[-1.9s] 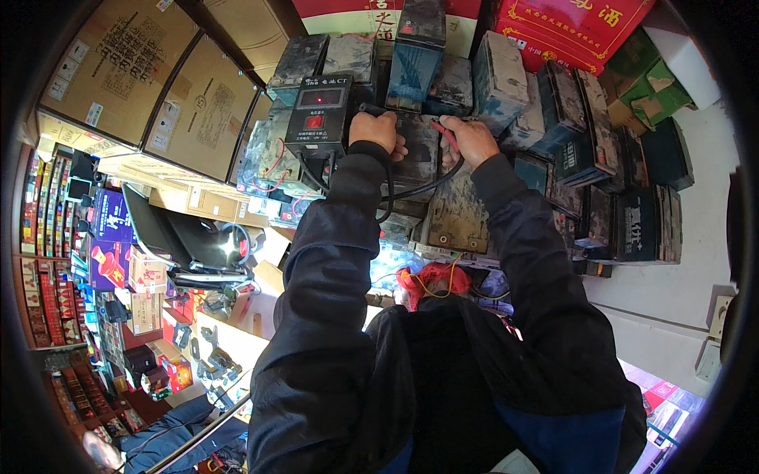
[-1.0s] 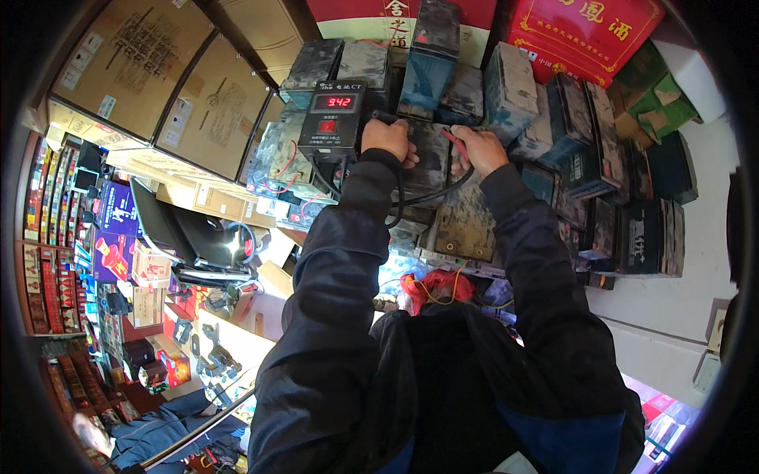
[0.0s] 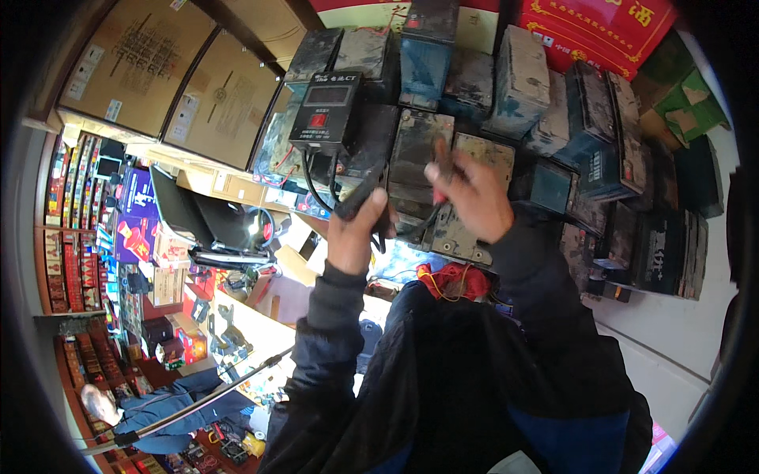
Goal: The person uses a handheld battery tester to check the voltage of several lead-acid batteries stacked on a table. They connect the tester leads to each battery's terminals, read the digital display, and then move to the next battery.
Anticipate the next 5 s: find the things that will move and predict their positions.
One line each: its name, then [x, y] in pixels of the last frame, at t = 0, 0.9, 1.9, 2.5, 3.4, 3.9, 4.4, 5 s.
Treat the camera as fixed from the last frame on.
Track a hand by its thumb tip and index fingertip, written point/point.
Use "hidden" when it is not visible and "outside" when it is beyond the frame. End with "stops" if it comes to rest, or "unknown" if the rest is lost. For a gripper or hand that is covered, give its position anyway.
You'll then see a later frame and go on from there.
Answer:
red-handled tester clamp: [441, 166] [394, 272] [367, 34] [363, 17] [327, 21] [327, 24] [313, 28] [308, 51]
black-handled tester clamp: [361, 193] [357, 263] [253, 90] [288, 82] [311, 81] [303, 83] [297, 86] [295, 87]
left hand: [380, 193]/[389, 197] [377, 291]/[374, 245] [256, 80]/[267, 86] [287, 73]/[295, 80] [318, 78]/[324, 87] [307, 76]/[316, 88] [309, 78]/[313, 93] [309, 81]/[311, 92]
right hand: [433, 175]/[433, 178] [375, 276]/[377, 250] [360, 50]/[376, 17] [339, 33]/[367, 40] [317, 31]/[334, 36] [318, 34]/[333, 36] [305, 37]/[326, 39] [301, 62]/[320, 60]

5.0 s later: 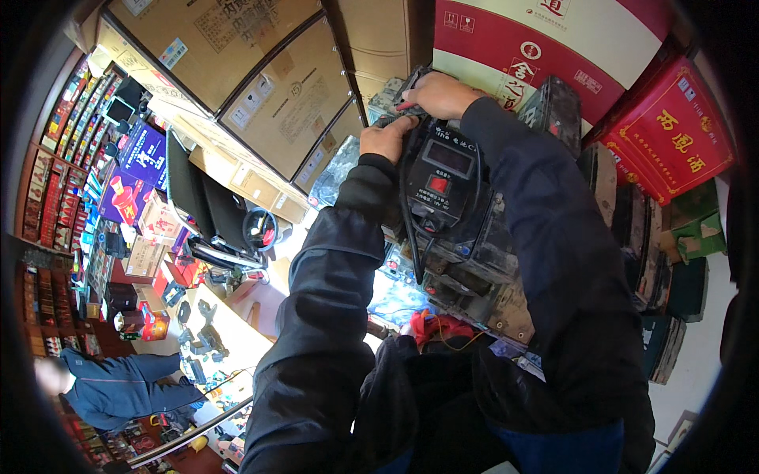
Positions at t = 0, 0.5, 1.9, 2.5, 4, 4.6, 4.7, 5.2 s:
black battery tester with digital display: [444, 178] [444, 178] [444, 178] [444, 178] [469, 370] [518, 373] [522, 368] [511, 355]
red-handled tester clamp: [413, 85] [409, 89] [407, 88] [548, 138] [500, 415] [550, 412] [550, 409] [563, 407]
black-handled tester clamp: [391, 120] [389, 120] [389, 119] [400, 139] [409, 369] [482, 384] [484, 383] [477, 374]
left hand: [412, 121]/[404, 131] [411, 120]/[402, 131] [413, 114]/[399, 131] [415, 128]/[424, 133] [416, 385]/[443, 337] [488, 397]/[492, 382] [493, 396]/[494, 378] [478, 363]/[492, 348]
right hand: [405, 95]/[419, 98] [400, 100]/[413, 100] [404, 97]/[417, 98] [511, 142]/[511, 135] [462, 400]/[499, 368] [518, 394]/[525, 374] [521, 393]/[528, 369] [547, 389]/[538, 382]

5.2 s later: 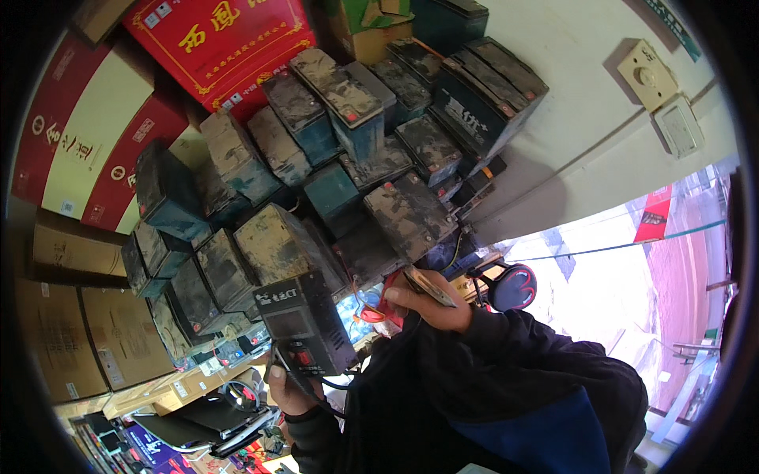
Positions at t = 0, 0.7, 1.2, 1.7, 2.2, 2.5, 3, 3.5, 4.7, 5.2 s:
black battery tester with digital display: [304, 328] [337, 304] [373, 277] [399, 238] [401, 225] [410, 220] [404, 226] [409, 215] [398, 216] [400, 217]
red-handled tester clamp: [429, 287] [426, 260] [522, 251] [497, 188] [462, 167] [448, 161] [441, 153] [445, 163] stops
black-handled tester clamp: [294, 370] [311, 339] [340, 298] [369, 263] [380, 258] [391, 254] [383, 260] [394, 253] [466, 161] [462, 164]
left hand: [272, 369]/[285, 342] [296, 344]/[313, 320] [343, 295]/[349, 273] [376, 258]/[374, 238] [387, 250]/[377, 228] [399, 248]/[396, 232] [391, 253]/[381, 231] [406, 251]/[402, 239] [394, 243]/[384, 216] [397, 241]/[385, 216]
right hand: [389, 296]/[388, 295] [415, 278]/[411, 249] [508, 257]/[505, 236] [520, 177]/[494, 193] [473, 163]/[461, 163] [447, 157]/[446, 159] [427, 141]/[444, 159] [427, 271]/[431, 223] [461, 155]/[459, 178] [457, 168]/[454, 164]

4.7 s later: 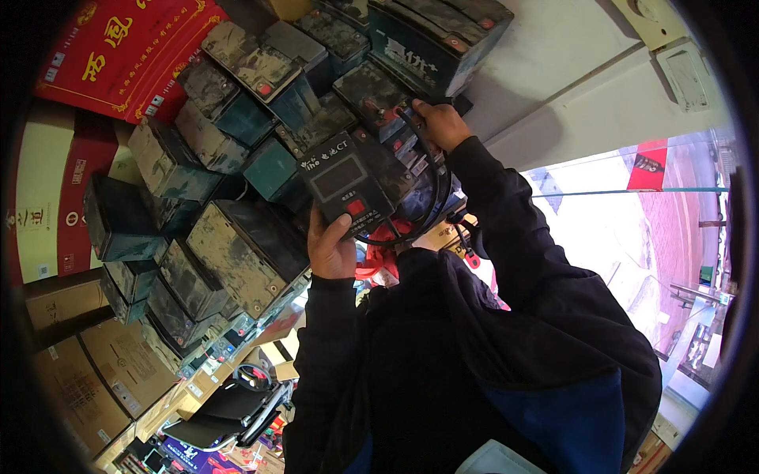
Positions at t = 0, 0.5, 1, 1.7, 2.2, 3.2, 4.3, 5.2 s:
black battery tester with digital display: [345, 187] [349, 187] [349, 184] [349, 183] [322, 240] [337, 259] [275, 331] [278, 373]
red-handled tester clamp: [395, 114] [395, 114] [395, 114] [395, 114] [384, 85] [451, 181] [393, 230] [352, 294]
black-handled tester clamp: [421, 107] [418, 109] [418, 107] [419, 106] [389, 69] [473, 176] [427, 223] [376, 281]
left hand: [345, 218]/[332, 187] [348, 215]/[334, 186] [349, 215]/[335, 184] [347, 217]/[334, 186] [332, 273]/[326, 236] [329, 294]/[331, 257] [282, 358]/[281, 329] [289, 393]/[280, 368]
right hand: [415, 101]/[416, 126] [413, 116]/[410, 111] [408, 108]/[412, 120] [415, 117]/[412, 116] [368, 98]/[385, 101] [452, 181]/[452, 195] [403, 243]/[394, 220] [364, 295]/[365, 289]

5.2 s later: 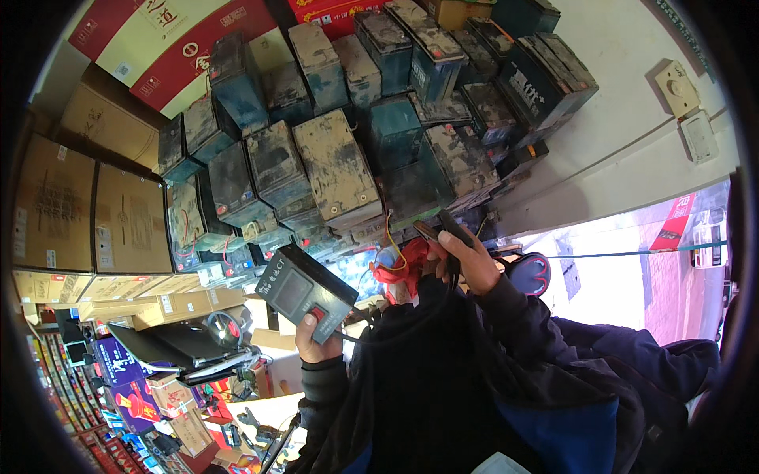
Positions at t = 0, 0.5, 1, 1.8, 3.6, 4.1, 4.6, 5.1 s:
black battery tester with digital display: [306, 293] [310, 288] [320, 284] [311, 317] [272, 334] [389, 283] [370, 277] [332, 161]
red-handled tester clamp: [431, 233] [422, 230] [368, 205] hidden hidden hidden [445, 231] [429, 215]
black-handled tester clamp: [455, 230] [449, 224] [403, 190] hidden hidden [440, 267] [465, 234] [451, 214]
left hand: [308, 318]/[308, 291] [311, 311]/[312, 287] [309, 315]/[327, 261] [297, 350]/[304, 290] [261, 363]/[264, 313] [378, 315]/[389, 273] [365, 306]/[365, 272] [309, 164]/[315, 160]
right hand: [445, 235]/[438, 239] [436, 232]/[432, 232] [397, 227]/[382, 217] [371, 270]/[340, 241] [444, 154]/[444, 128] [421, 277]/[416, 243] [448, 242]/[443, 240] [431, 223]/[426, 221]

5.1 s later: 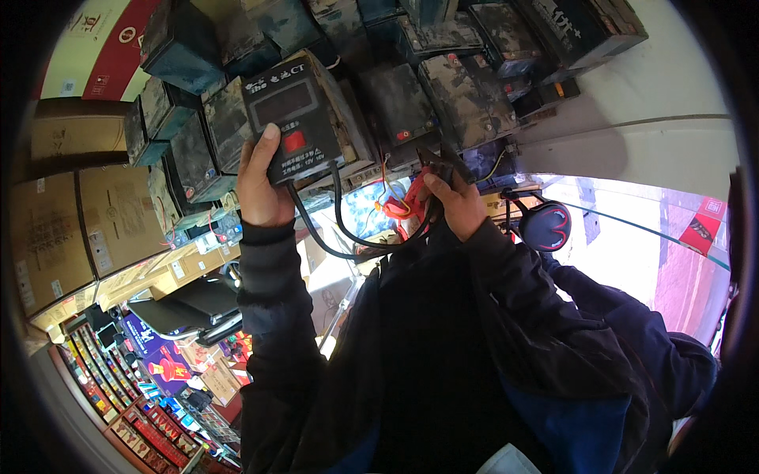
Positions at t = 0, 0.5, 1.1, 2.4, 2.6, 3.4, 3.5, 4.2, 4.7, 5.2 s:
red-handled tester clamp: [429, 166] [429, 164] [423, 166] [397, 148] [396, 148] [398, 151] [398, 150] [404, 152] [406, 150] [432, 158]
black-handled tester clamp: [457, 166] [453, 154] [455, 163] [452, 166] [456, 162] [433, 149] [433, 148] [436, 144] [455, 147] [454, 167]
left hand: [264, 131]/[275, 120] [271, 122]/[266, 113] [423, 177]/[418, 168] [401, 148]/[395, 156] [402, 148]/[395, 156] [402, 152]/[399, 159] [401, 151]/[400, 159] [407, 151]/[402, 158] [411, 152]/[409, 154] [377, 192]/[362, 166]
right hand: [431, 177]/[426, 173] [431, 172]/[426, 170] [429, 175]/[426, 172] [436, 172]/[430, 181] [440, 164]/[432, 177] [424, 153]/[423, 156] [424, 155]/[425, 156] [431, 161]/[428, 159] [436, 163]/[433, 169] [426, 177]/[425, 179]

